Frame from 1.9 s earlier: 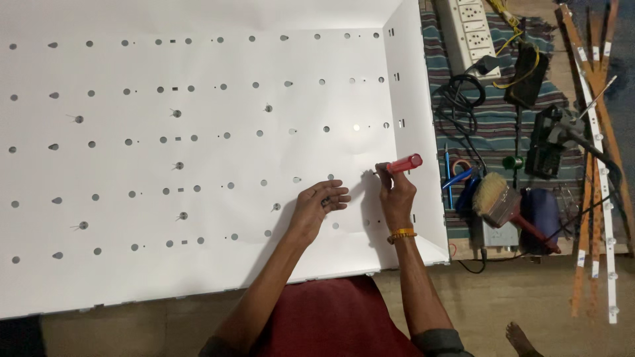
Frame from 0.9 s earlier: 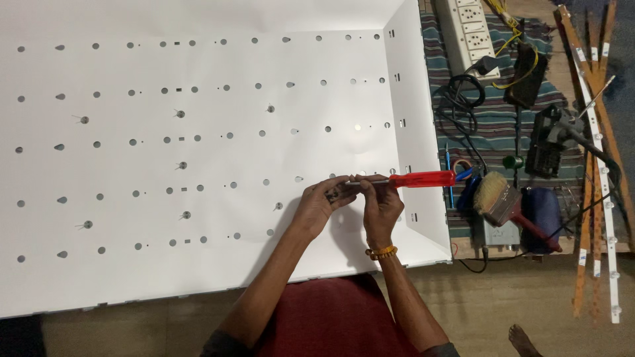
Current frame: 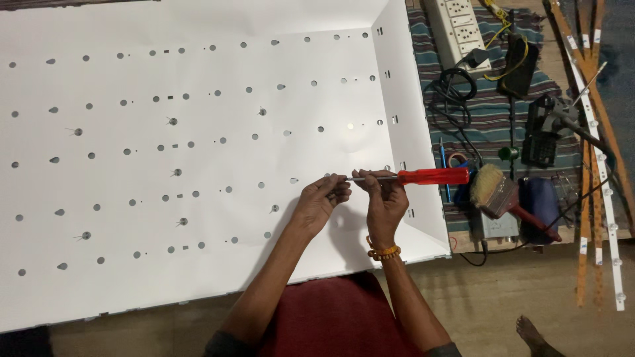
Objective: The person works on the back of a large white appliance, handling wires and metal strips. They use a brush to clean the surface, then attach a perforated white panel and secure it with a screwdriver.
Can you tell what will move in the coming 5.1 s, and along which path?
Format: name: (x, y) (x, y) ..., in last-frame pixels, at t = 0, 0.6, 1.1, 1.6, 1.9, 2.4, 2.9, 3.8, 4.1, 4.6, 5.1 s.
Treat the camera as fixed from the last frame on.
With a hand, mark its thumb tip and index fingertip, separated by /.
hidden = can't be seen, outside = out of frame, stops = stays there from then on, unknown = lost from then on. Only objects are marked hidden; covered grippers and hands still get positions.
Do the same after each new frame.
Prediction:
red-handled screwdriver: (409, 178) (410, 175) (410, 178) (407, 137) (397, 112) (380, 109) (375, 107) (387, 169) (386, 170) (384, 181) (395, 175)
handful of small dark screws: (331, 196) (334, 195) (335, 195) (320, 205) (321, 207) (322, 208) (323, 209) (321, 198) hidden hidden hidden
small metal screw: (345, 179) (347, 176) (349, 176) (358, 141) (358, 128) (353, 127) (355, 130) stops
left hand: (333, 178)/(341, 180) (337, 179)/(343, 177) (338, 177)/(345, 177) (321, 188)/(335, 187) (323, 189)/(333, 189) (328, 187)/(336, 190) (327, 188)/(333, 187) (324, 183)/(331, 177) (325, 183)/(334, 177) (326, 184)/(334, 175) (329, 180)/(336, 178)
right hand: (369, 176)/(368, 172) (369, 175)/(368, 171) (367, 177)/(363, 170) (376, 137)/(373, 136) (374, 116)/(374, 116) (360, 119)/(364, 117) (359, 122)/(361, 114) (348, 173)/(345, 171) (348, 175)/(345, 172) (346, 180)/(345, 174) (359, 175)/(355, 173)

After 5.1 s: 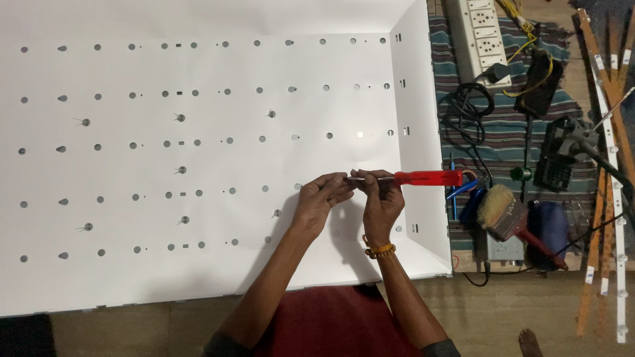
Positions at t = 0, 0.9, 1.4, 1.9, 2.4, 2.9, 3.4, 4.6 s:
red-handled screwdriver: (406, 178) (404, 182) (404, 173) (413, 71) (395, 55) (389, 54) (388, 59) (402, 163)
handful of small dark screws: hidden hidden (329, 192) (326, 190) hidden hidden hidden (333, 177)
small metal screw: (346, 178) (342, 178) (347, 175) (373, 92) (364, 84) (366, 84) (366, 88) (379, 79)
left hand: (338, 178)/(345, 177) (335, 174)/(347, 178) (334, 172)/(348, 177) (327, 178)/(338, 177) (335, 177)/(341, 174) (337, 177)/(343, 173) (328, 167)/(335, 165) (325, 154)/(343, 156)
right hand: (369, 175)/(365, 173) (366, 177)/(360, 172) (368, 172)/(365, 168) (388, 79)/(386, 80) (374, 69)/(372, 68) (369, 69)/(372, 60) (370, 72)/(371, 64) (359, 160)/(359, 154)

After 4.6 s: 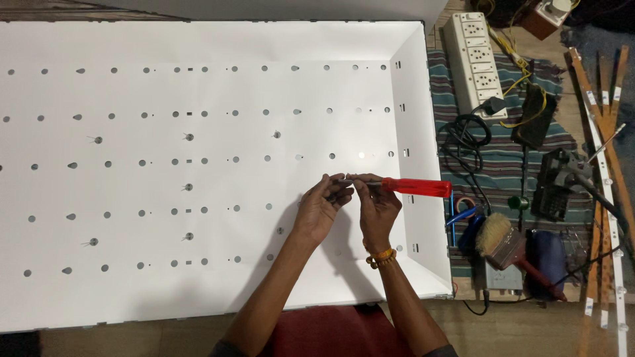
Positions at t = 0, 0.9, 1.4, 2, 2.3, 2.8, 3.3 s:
red-handled screwdriver: (399, 185) (404, 182) (412, 179) (423, 182) (433, 185) (416, 150) (411, 34)
handful of small dark screws: (332, 198) (336, 200) (338, 199) (345, 192) (355, 193) (328, 199) hidden
small metal screw: hidden (340, 180) (351, 179) (360, 176) (370, 177) (356, 154) (375, 63)
left hand: (325, 176)/(342, 178) (332, 176)/(350, 181) (338, 180)/(348, 183) (349, 176)/(354, 178) (358, 177)/(362, 178) (327, 184)/(341, 184) (326, 195)/(337, 199)
right hand: (358, 182)/(358, 176) (367, 180)/(366, 175) (375, 177)/(374, 174) (385, 177)/(384, 173) (395, 179)/(393, 175) (382, 150)/(380, 147) (388, 50)/(388, 49)

